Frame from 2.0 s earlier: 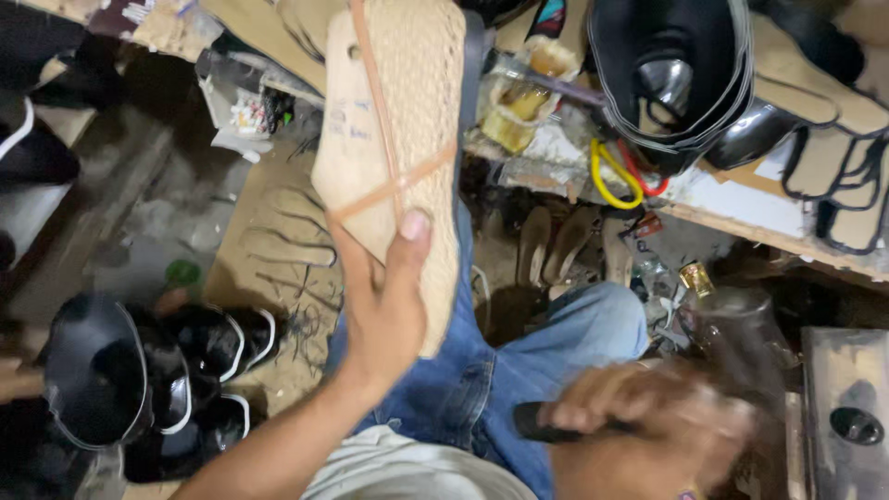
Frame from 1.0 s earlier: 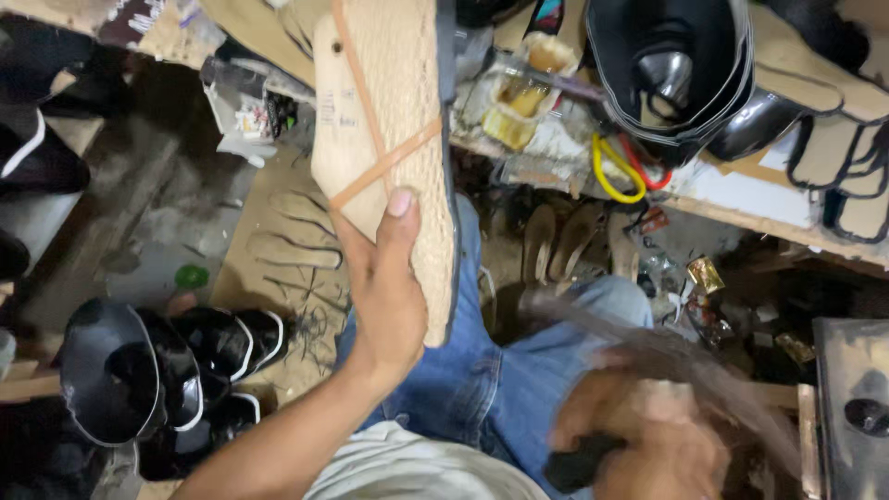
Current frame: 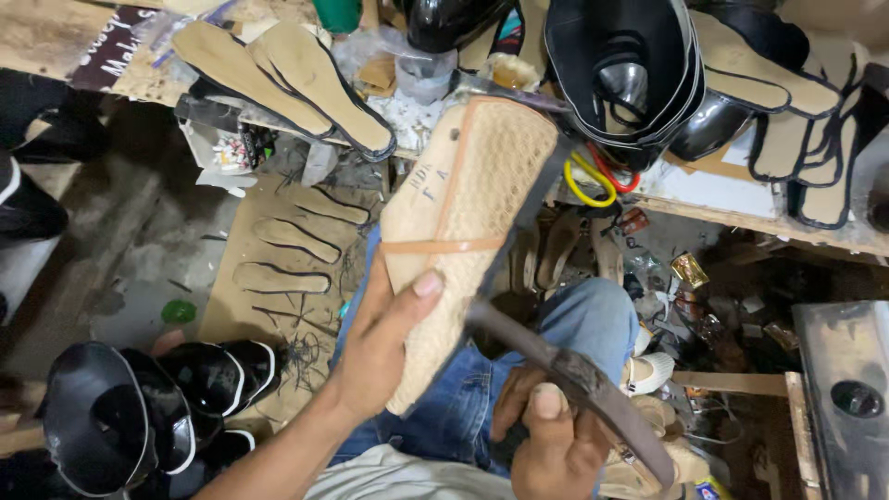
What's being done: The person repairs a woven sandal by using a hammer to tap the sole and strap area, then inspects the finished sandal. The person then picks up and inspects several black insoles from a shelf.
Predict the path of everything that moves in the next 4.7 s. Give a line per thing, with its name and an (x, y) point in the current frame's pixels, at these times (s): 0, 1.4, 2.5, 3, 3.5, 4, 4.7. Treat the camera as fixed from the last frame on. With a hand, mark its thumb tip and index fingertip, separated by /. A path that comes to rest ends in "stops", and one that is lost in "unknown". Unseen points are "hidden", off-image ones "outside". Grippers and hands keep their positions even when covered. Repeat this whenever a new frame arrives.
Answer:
tan woven sandal on a shoe last: (458, 236) (494, 307) (514, 306) (511, 317) (540, 338) (521, 421) (568, 318)
cobbler's hammer with black grip: (569, 389) (426, 427) stops
left hand: (433, 281)/(431, 219) (398, 236)/(411, 216) (467, 276)/(452, 200) (453, 281)/(445, 209) (470, 334)/(483, 251) (392, 307)/(503, 319) (478, 351)/(503, 307)
right hand: (557, 394)/(539, 388) (538, 469)/(598, 313) (475, 403)/(504, 333) (485, 418)/(509, 340) (531, 425)/(523, 363) (576, 405)/(596, 374) (571, 371)/(591, 312)

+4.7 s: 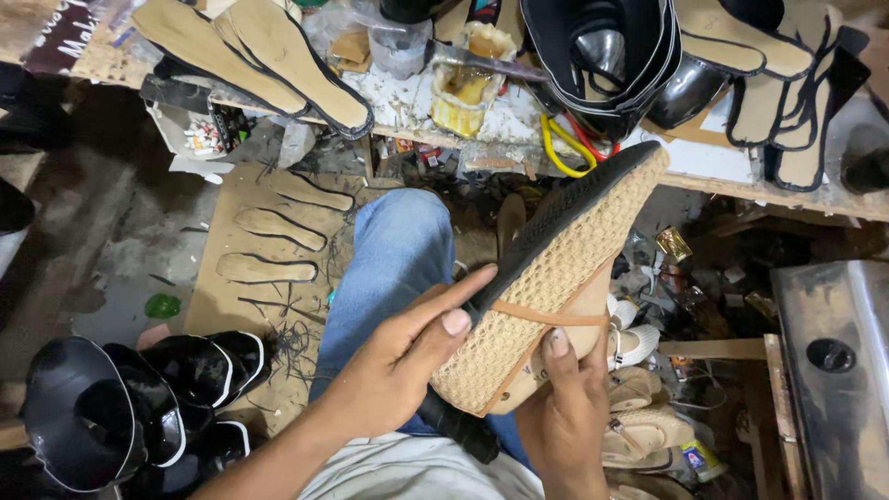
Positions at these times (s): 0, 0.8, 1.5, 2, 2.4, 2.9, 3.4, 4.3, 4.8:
tan woven sandal on a shoe last: (549, 285) (500, 279) (503, 268) (500, 264) (504, 279) (493, 274) (493, 281) (490, 283) (483, 279)
cobbler's hammer with black grip: (456, 424) (401, 391) (602, 331) (556, 317) (757, 375) (700, 373) (639, 365) (647, 326) (567, 290)
left hand: (460, 321)/(485, 278) (453, 299)/(475, 214) (453, 290)/(466, 208) (451, 290)/(462, 214) (456, 266)/(453, 246) (434, 237)/(437, 232) (430, 248)/(442, 243) (418, 243)/(434, 240) (434, 245)/(452, 241)
right hand: (553, 337)/(572, 280) (404, 442)/(405, 376) (583, 337)/(549, 328) (557, 353)/(552, 350) (673, 361)/(643, 368) (652, 332)/(655, 320) (588, 330)/(593, 324) (581, 296)/(587, 287) (508, 287)/(517, 274)

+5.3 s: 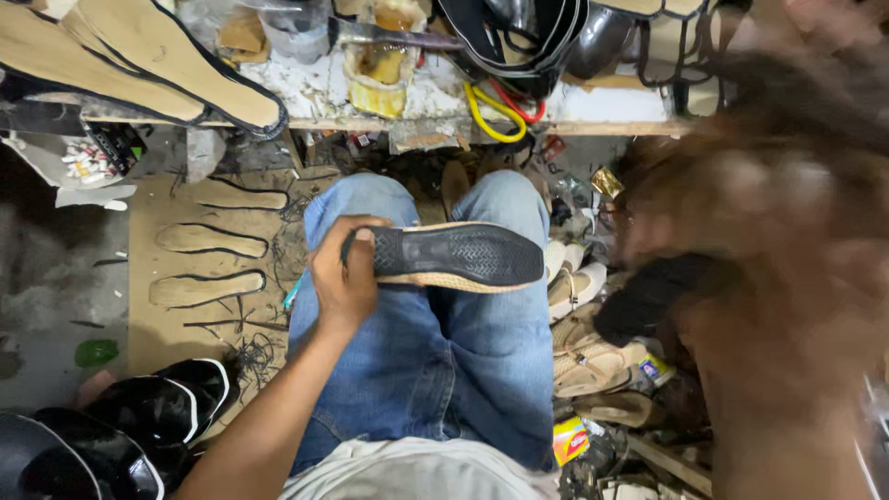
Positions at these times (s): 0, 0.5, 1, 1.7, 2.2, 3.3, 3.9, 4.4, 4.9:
tan woven sandal on a shoe last: (447, 257) (469, 261) (447, 259) (443, 239) (451, 291) (457, 284) (427, 328) (392, 264) (304, 248)
cobbler's hammer with black grip: (681, 264) (551, 286) (581, 316) (449, 374) (389, 392) (389, 392) (389, 392) (486, 346) (598, 292)
left hand: (362, 233)/(378, 226) (452, 284)/(458, 215) (435, 298)/(421, 240) (440, 281)/(421, 202) (386, 229)/(404, 160) (386, 216)/(360, 133) (410, 320)/(427, 290) (354, 251)/(385, 233) (242, 231)/(309, 196)
right hand: (654, 210)/(632, 185) (542, 311)/(535, 325) (578, 332)/(535, 333) (453, 384)/(454, 366) (468, 355)/(468, 313) (522, 323)/(487, 297) (576, 231)/(498, 222) (400, 381)/(384, 346) (614, 263)/(571, 302)

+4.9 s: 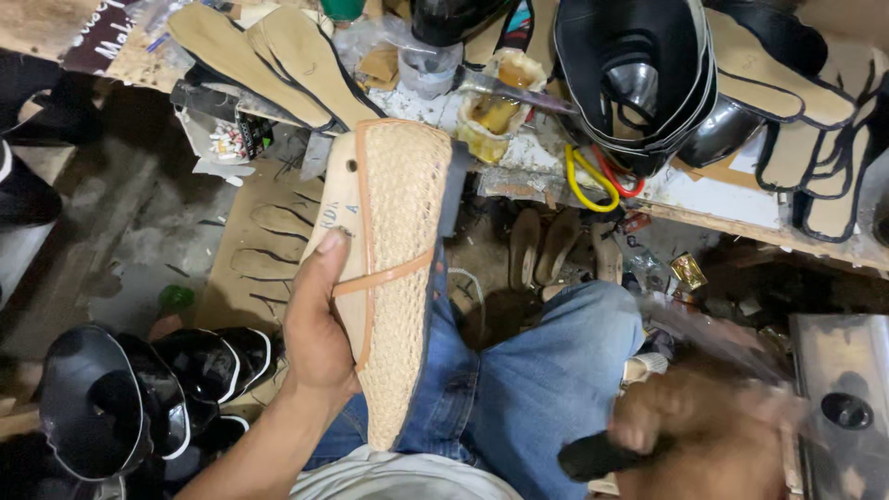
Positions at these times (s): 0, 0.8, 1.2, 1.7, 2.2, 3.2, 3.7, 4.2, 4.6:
tan woven sandal on a shoe last: (389, 271) (433, 285) (432, 342) (462, 322) (405, 391) (405, 366) (436, 376) (455, 432) (439, 426)
cobbler's hammer with black grip: (667, 396) (518, 393) (521, 416) (531, 412) (579, 435) (672, 432) (635, 433) outside (627, 454)
left hand: (343, 244)/(406, 225) (390, 293)/(426, 246) (432, 278)/(460, 184) (451, 295)/(444, 221) (450, 324)/(476, 294) (415, 292)/(425, 270) (469, 388)/(470, 357) (472, 460)/(475, 406) (460, 484)/(441, 416)
right hand: (693, 370)/(633, 397) (473, 418)/(498, 356) (453, 448)/(486, 379) (457, 418)/(493, 363) (549, 438)/(567, 381) (612, 384)/(607, 329) (565, 408)/(569, 376) (561, 479)/(562, 449) (542, 417)/(551, 357)

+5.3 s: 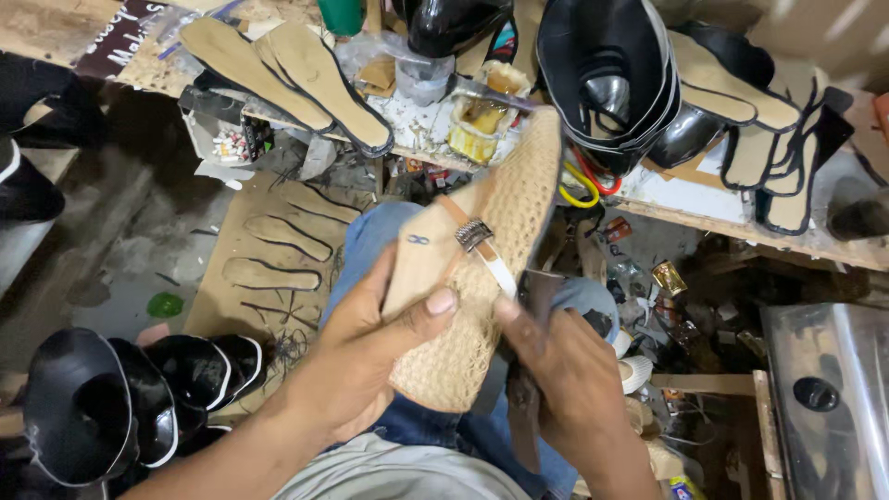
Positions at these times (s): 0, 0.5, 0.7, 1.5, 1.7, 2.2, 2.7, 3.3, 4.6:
tan woven sandal on a shoe last: (472, 264) (462, 181) (441, 200) (500, 284) (496, 336) (419, 375) (387, 385) (362, 405) (333, 335)
cobbler's hammer with black grip: (528, 368) (567, 386) (605, 374) (417, 452) (417, 452) (473, 423) (556, 378) (542, 387) (449, 396)
left hand: (438, 298)/(441, 232) (416, 270)/(379, 171) (409, 271)/(383, 177) (433, 381)/(426, 277) (461, 325)/(464, 229) (445, 222)/(455, 277) (426, 242)/(429, 276) (406, 263)/(418, 313) (336, 200)/(367, 230)
right hand: (514, 368)/(514, 312) (640, 363)/(578, 309) (653, 360)/(590, 319) (446, 409)/(508, 309) (450, 429)/(551, 335) (413, 419)/(412, 367) (588, 357)/(565, 315) (516, 395)/(502, 363) (428, 404)/(444, 330)

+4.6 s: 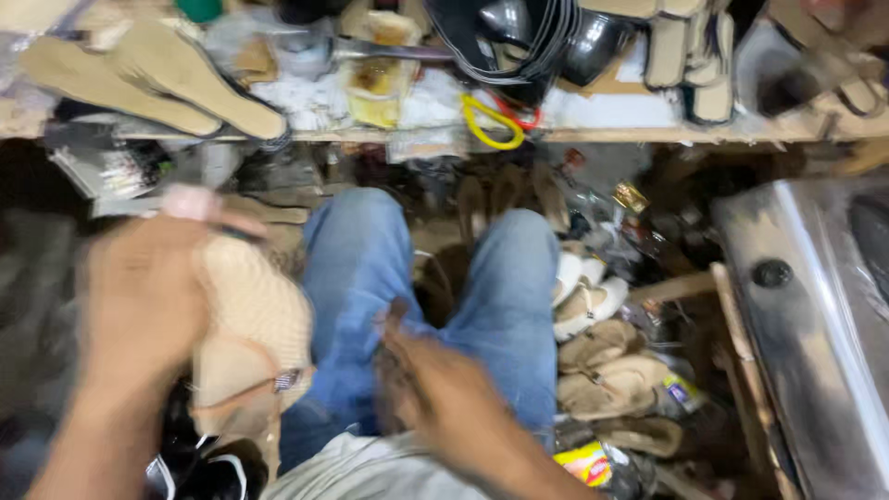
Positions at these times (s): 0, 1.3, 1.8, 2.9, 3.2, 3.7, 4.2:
tan woven sandal on a shoe last: (250, 347) (588, 313) (591, 307) (591, 307) (591, 307) (591, 307) hidden
cobbler's hammer with black grip: (396, 375) hidden hidden (287, 289) stops
left hand: (210, 204)/(264, 228) (409, 366)/(424, 347) (409, 365)/(420, 340) (288, 247)/(318, 224) (284, 260)/(318, 234) (289, 260)/(323, 235) (363, 228)/(338, 195)
right hand: (383, 387)/(381, 309) (573, 322)/(602, 325) (556, 317)/(571, 315) (505, 260)/(525, 262) (516, 276)/(538, 278) (494, 280)/(507, 255) (502, 184)/(525, 150)

